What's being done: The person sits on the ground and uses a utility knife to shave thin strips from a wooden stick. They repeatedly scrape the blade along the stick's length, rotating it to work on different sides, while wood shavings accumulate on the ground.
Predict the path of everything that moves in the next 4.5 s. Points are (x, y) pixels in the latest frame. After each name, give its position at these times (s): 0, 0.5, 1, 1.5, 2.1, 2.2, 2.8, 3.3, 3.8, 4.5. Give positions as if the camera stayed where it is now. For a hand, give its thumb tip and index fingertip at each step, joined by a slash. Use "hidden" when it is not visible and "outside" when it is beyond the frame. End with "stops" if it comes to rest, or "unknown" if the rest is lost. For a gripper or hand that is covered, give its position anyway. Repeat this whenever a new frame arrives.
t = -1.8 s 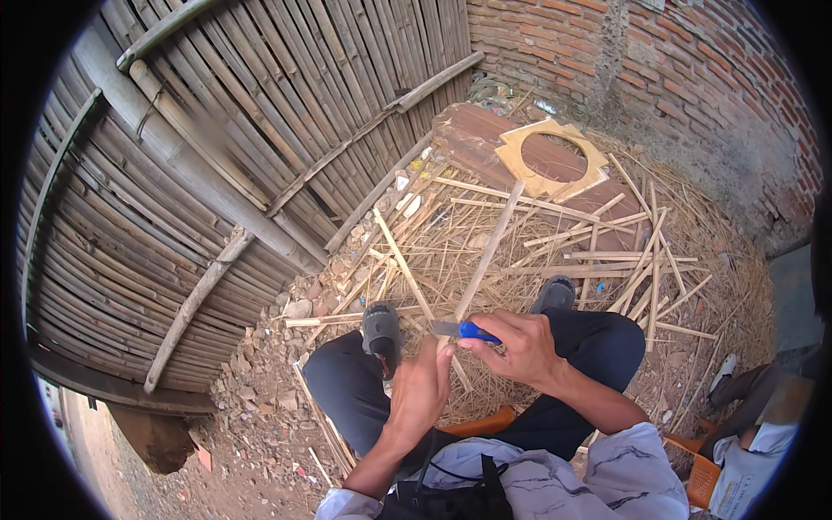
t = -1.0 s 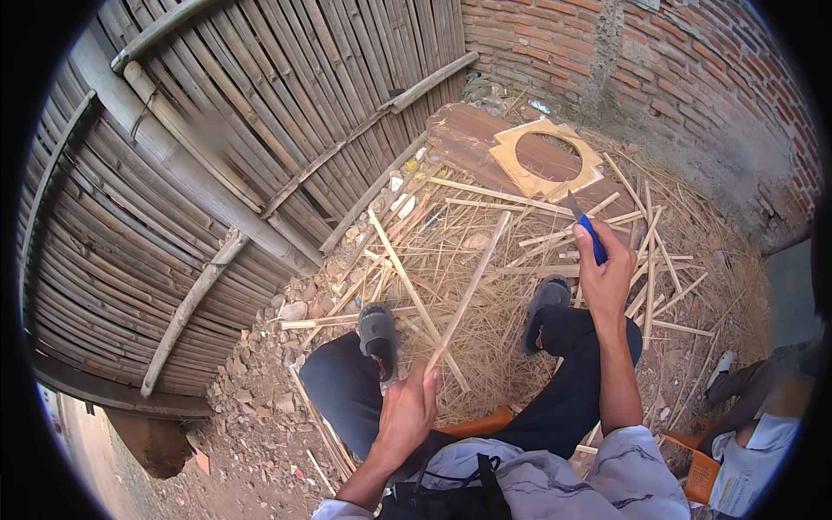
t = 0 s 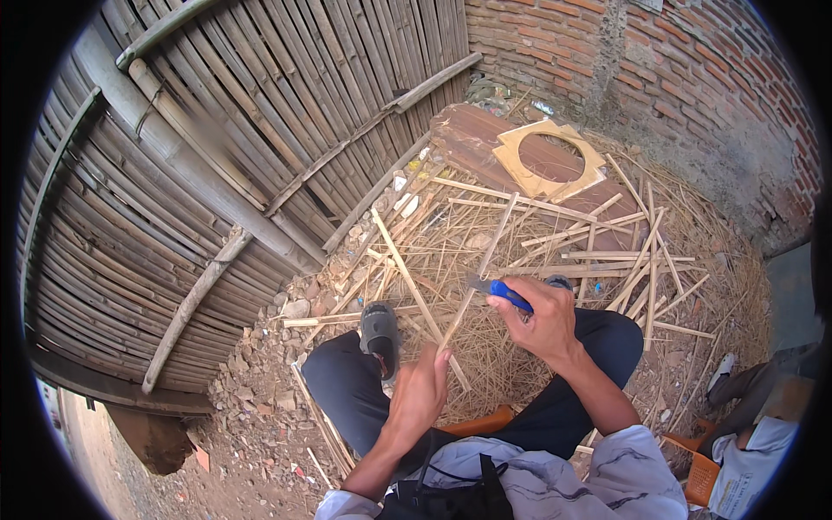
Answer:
blue utility knife: (503, 291) (547, 256) (530, 270) (471, 323) (512, 280) (529, 268) (530, 264) (534, 262) (534, 259) (542, 257)
long flat bamboo strip: (476, 281) (473, 309) (461, 300) (476, 280) (473, 302) (471, 315) (468, 313) (468, 311) stops
left hand: (445, 354)/(438, 358) (434, 373)/(434, 376) (423, 363)/(423, 390) (440, 343)/(440, 375) (435, 363)/(432, 388) (432, 376)/(426, 403) (425, 376)/(417, 401) (425, 370)/(416, 394) (420, 373)/(416, 398) (416, 365)/(404, 385)
right hand: (491, 300)/(502, 284) (534, 259)/(544, 250) (516, 277)/(526, 267) (465, 334)/(475, 317) (497, 295)/(507, 281) (521, 273)/(532, 260) (520, 270)/(531, 259) (522, 267)/(535, 257) (522, 265)/(536, 254) (528, 260)/(542, 248)

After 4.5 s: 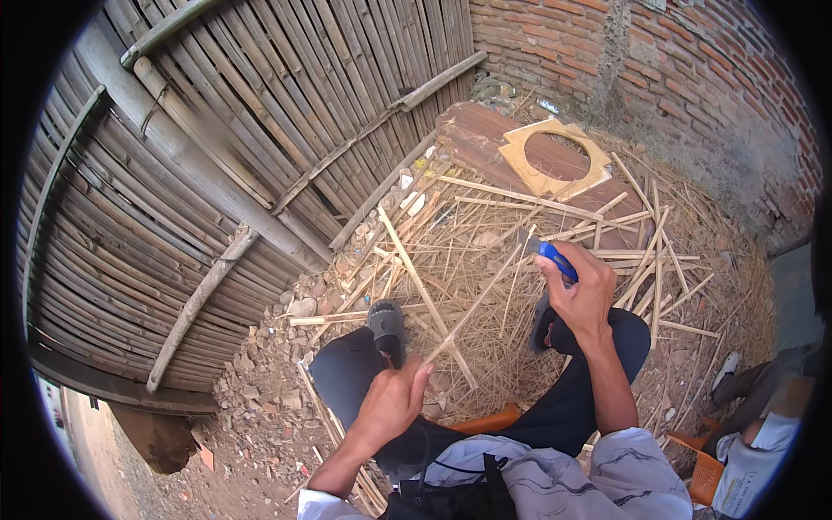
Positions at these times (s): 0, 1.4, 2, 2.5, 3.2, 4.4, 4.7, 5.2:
blue utility knife: (553, 255) (477, 322) (474, 322) (522, 271) (555, 251) (483, 311) (546, 252) (485, 311)
long flat bamboo strip: (476, 304) (478, 273) (478, 272) (477, 288) (446, 302) (482, 275) (481, 292) (466, 286)
left hand: (427, 363)/(414, 382) (447, 345)/(446, 366) (450, 346)/(437, 351) (443, 357)/(436, 364) (409, 369)/(407, 394) (450, 345)/(438, 352) (442, 361)/(430, 362) (428, 354)/(426, 363)
right hand: (538, 258)/(552, 246) (470, 336)/(481, 316) (467, 337)/(477, 318) (512, 278)/(524, 268) (542, 255)/(550, 250) (475, 324)/(489, 309) (534, 257)/(543, 252) (478, 321)/(489, 304)

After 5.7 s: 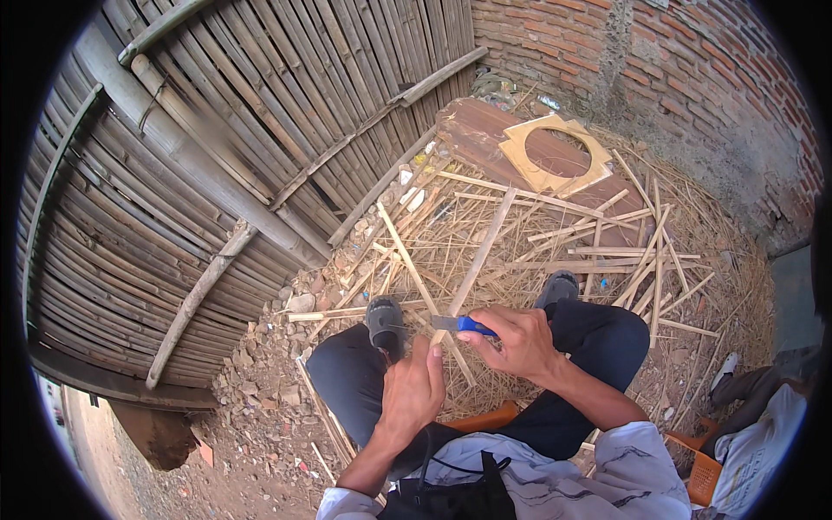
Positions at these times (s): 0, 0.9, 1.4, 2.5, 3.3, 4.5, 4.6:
blue utility knife: (469, 325) (551, 253) (471, 325) (570, 236) (566, 254) (506, 235) (504, 235)
long flat bamboo strip: (473, 273) (468, 303) (479, 276) (472, 315) (452, 364) (449, 341) (448, 340)
left hand: (435, 349)/(429, 354) (417, 368)/(418, 389) (437, 349)/(440, 367) (419, 376)/(419, 387) (427, 372)/(446, 402) (467, 314)/(474, 319) (466, 311)/(472, 317)
right hand: (461, 337)/(472, 322) (541, 254)/(547, 251) (463, 336)/(473, 320) (560, 237)/(566, 236) (532, 263)/(526, 257) (494, 254)/(497, 243) (492, 254)/(496, 242)

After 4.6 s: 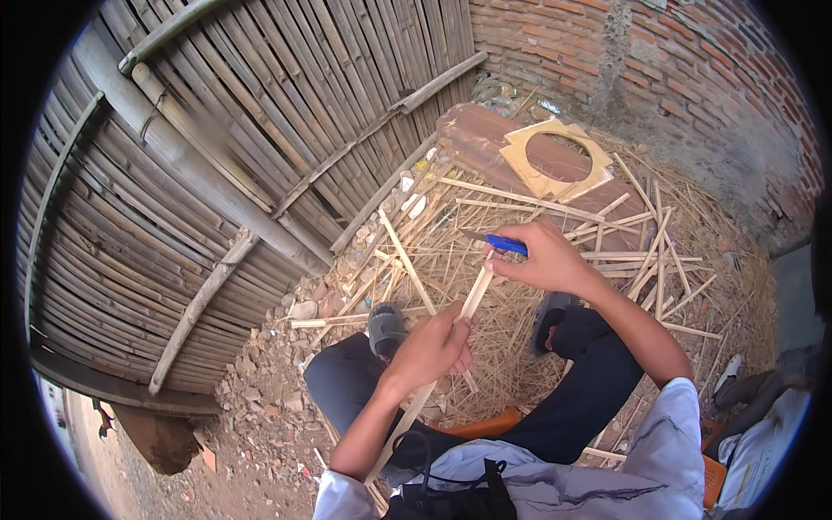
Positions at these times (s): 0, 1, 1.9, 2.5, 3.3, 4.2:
blue utility knife: (503, 243) (474, 258) (494, 254) (471, 276) (531, 203) (470, 288)
long flat bamboo strip: (449, 348) (450, 295) (459, 303) stops
left hand: (466, 320)/(473, 325) (451, 298)/(460, 309) (458, 314)/(467, 333) (452, 310)/(460, 325) (454, 315)/(460, 330) (458, 312)/(465, 308)
right hand: (491, 262)/(496, 250) (471, 270)/(479, 257) (490, 262)/(499, 249) (471, 288)/(477, 274) (520, 212)/(529, 211) (468, 299)/(474, 285)

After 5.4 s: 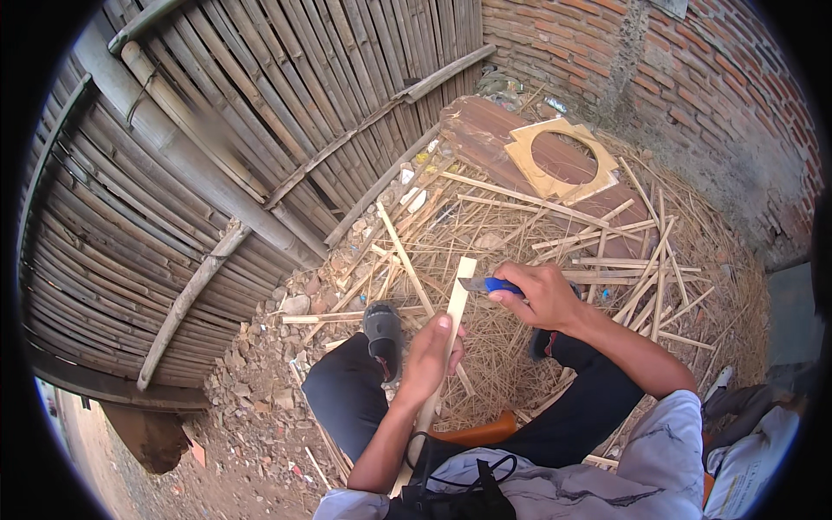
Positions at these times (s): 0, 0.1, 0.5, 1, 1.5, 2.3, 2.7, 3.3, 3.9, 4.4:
blue utility knife: (495, 285) (491, 293) (477, 305) (498, 260) (478, 303) (499, 278) (472, 313) (473, 308) (512, 236) (481, 290)
left hand: (442, 314)/(462, 334) (443, 314)/(461, 335) (478, 328)/(470, 328) (466, 330)/(465, 353) (470, 323)/(466, 326) (469, 322)/(459, 329) (467, 321)/(454, 328) (463, 317)/(455, 324) stops
right hand: (490, 296)/(499, 283) (486, 303)/(495, 290) (475, 316)/(483, 301) (499, 269)/(506, 259) (478, 314)/(484, 299) (496, 288)/(506, 277) (473, 323)/(478, 309) (475, 319)/(482, 304) (515, 242)/(520, 245) (487, 280)/(486, 306)

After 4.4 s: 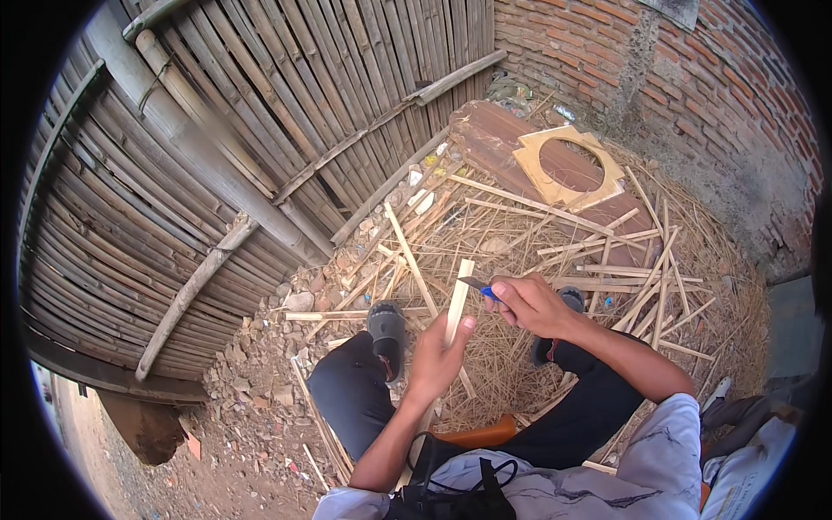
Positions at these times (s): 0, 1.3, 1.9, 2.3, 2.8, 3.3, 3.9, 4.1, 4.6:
blue utility knife: (489, 291) (476, 312) (530, 266) (521, 271) (511, 250) (570, 219) (587, 203) (585, 207) (502, 312)
long flat bamboo strip: (455, 312) (455, 300) (366, 315) (141, 388) (388, 296) (519, 277) (552, 214) (551, 207) (509, 175)
left hand: (469, 318)/(465, 320) (467, 316)/(466, 333) (359, 308)/(378, 336) unknown
right hand: (495, 282)/(493, 307) (476, 324)/(477, 308) (526, 236)/(522, 276) (515, 238)/(511, 278) (505, 204)/(488, 220) (552, 188)/(560, 190) (551, 196)/(573, 195) (552, 198)/(570, 199) (495, 326)/(509, 306)

